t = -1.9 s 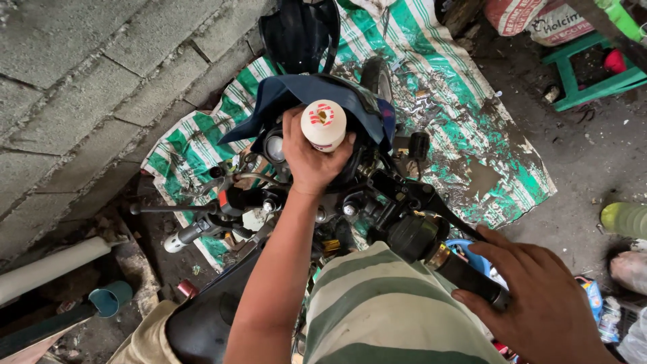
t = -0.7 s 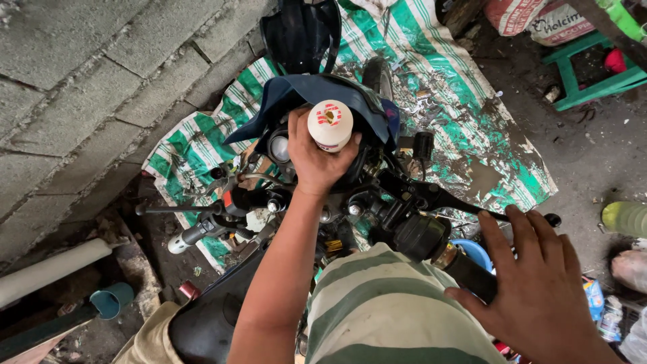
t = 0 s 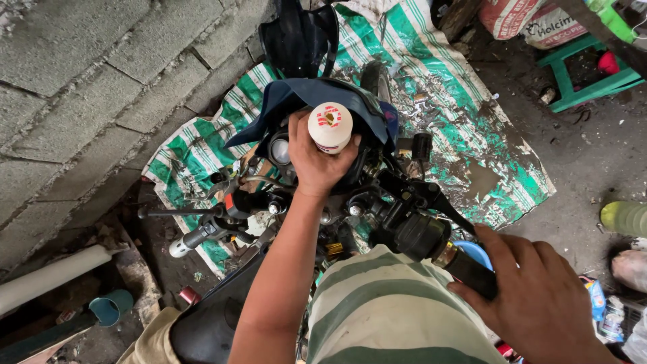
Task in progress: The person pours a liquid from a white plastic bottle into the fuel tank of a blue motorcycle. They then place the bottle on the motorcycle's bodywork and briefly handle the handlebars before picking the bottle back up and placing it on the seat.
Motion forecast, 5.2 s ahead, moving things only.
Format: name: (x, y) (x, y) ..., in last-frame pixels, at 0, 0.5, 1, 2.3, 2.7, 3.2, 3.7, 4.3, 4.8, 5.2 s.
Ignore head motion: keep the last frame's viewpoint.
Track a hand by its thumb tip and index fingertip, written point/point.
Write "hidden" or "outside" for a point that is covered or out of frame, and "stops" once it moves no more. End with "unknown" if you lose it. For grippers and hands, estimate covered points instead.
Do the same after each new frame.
black front brake lever: (461, 222) (470, 209) (469, 207) (466, 211) (477, 210) (462, 223) (474, 209) (467, 214) (462, 214) (462, 220)
right hand: (454, 287)/(480, 225) (446, 288)/(483, 212) (450, 286)/(479, 220) (448, 287)/(481, 218) (445, 292)/(479, 222) (448, 294)/(478, 225) (442, 293)/(476, 218) (447, 295)/(476, 225) (447, 290)/(473, 221) (451, 293)/(474, 227)

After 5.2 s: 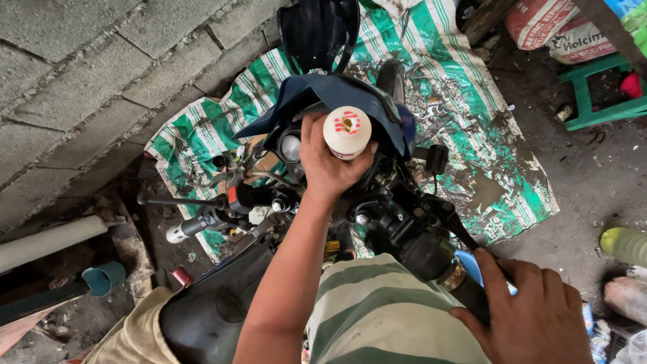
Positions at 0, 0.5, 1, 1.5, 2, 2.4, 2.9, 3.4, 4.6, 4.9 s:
black front brake lever: (469, 241) (482, 231) (478, 250) (478, 252) (477, 242) (476, 231) (468, 245) (471, 239) (480, 233) (466, 238)
right hand: (449, 314)/(481, 250) (446, 311)/(494, 235) (451, 312)/(497, 239) (449, 308)/(497, 244) (443, 301)/(487, 234) (438, 303)/(485, 233) (443, 308)/(480, 243) (442, 305)/(482, 236) stops

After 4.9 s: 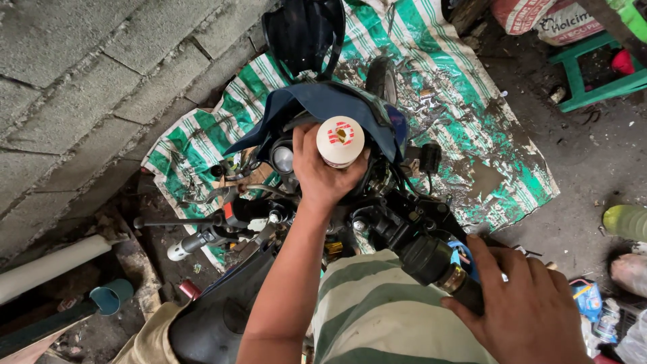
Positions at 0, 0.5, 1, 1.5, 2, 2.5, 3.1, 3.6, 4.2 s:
black front brake lever: (464, 237) (473, 230) (472, 230) (464, 236) (463, 236) (482, 230) (463, 237) (462, 237) (481, 230)

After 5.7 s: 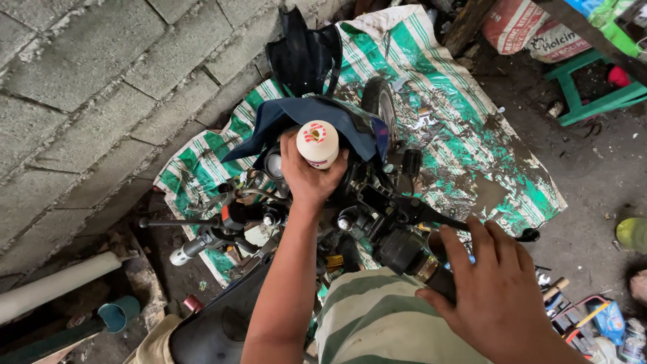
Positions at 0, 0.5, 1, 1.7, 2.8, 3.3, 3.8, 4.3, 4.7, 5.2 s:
white plastic bottle: (317, 145) (319, 145) (319, 145) (280, 144) (509, 253) (485, 251) (493, 251) (489, 254) (497, 252) (494, 308)
black front brake lever: (456, 224) (455, 225) (439, 231) (478, 233) stops
left hand: (343, 151)/(311, 136) (343, 151)/(311, 135) (343, 151)/(311, 136) (318, 150)/(284, 137) (560, 279)/(506, 236) (530, 275)/(482, 235) (536, 273)/(502, 254) (539, 278)/(484, 231) (549, 275)/(490, 233) (552, 322)/(478, 264)
right hand: (421, 294)/(445, 229) (421, 294)/(445, 228) (421, 294)/(441, 234) (416, 354)/(425, 285) (525, 282)/(510, 265) (517, 286)/(508, 278) (500, 288)/(490, 275) (489, 287)/(483, 275) (482, 284)/(477, 275) (480, 281)/(472, 269)

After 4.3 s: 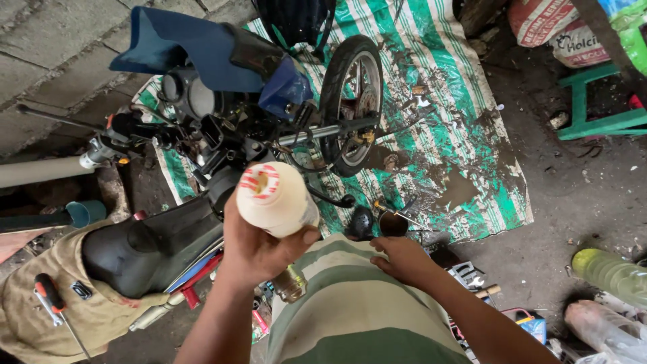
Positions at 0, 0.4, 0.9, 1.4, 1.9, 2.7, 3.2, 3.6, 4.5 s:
white plastic bottle: (277, 201) (279, 199) (217, 237) (150, 241) (170, 224) (241, 228) (240, 247) (231, 256) (136, 288)
red bottle cap: hidden hidden hidden hidden hidden hidden (202, 273) (192, 282) (129, 292)
left hand: (313, 233)/(288, 181) (313, 231)/(289, 183) (258, 260)/(231, 199) (184, 241)/(147, 227) (192, 230)/(162, 208) (158, 259)/(150, 221) (218, 276)/(197, 259) (206, 285)/(189, 270) (114, 315)/(75, 291)
right hand: (373, 260)/(374, 250) (369, 257)/(371, 249) (365, 252)/(365, 242) (349, 247)/(350, 240) (286, 243)/(280, 226) (244, 255)/(235, 221) (251, 267)/(230, 236) (240, 276)/(218, 245) (177, 291)/(156, 262)

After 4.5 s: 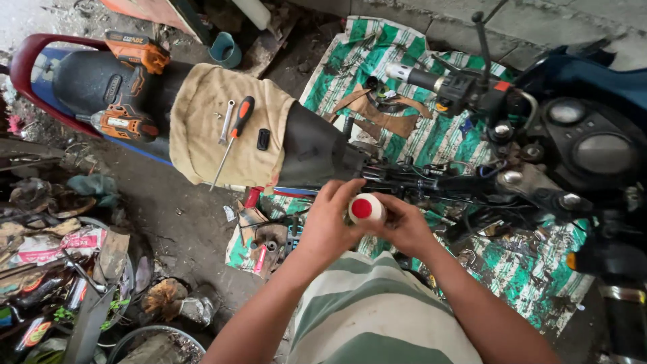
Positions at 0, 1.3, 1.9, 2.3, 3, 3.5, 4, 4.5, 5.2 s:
white plastic bottle: (368, 210) (298, 125) (298, 132) stops
red bottle cap: (362, 208) (295, 121) stops
left hand: (375, 229)/(367, 182) (309, 133)/(294, 110) (290, 134)/(267, 120) (221, 146)/(220, 143) (229, 139)/(223, 138) (229, 138)/(224, 130) (409, 256)/(414, 255) (468, 276)/(459, 271) (468, 297)/(471, 298)
right hand: (366, 234)/(372, 197) (378, 245)/(379, 227) (388, 254)/(387, 239) (391, 258)/(392, 246) (387, 262)/(389, 251) (387, 266)/(390, 253) (404, 274)/(407, 267) (445, 328)/(442, 324) (452, 331)/(450, 327)

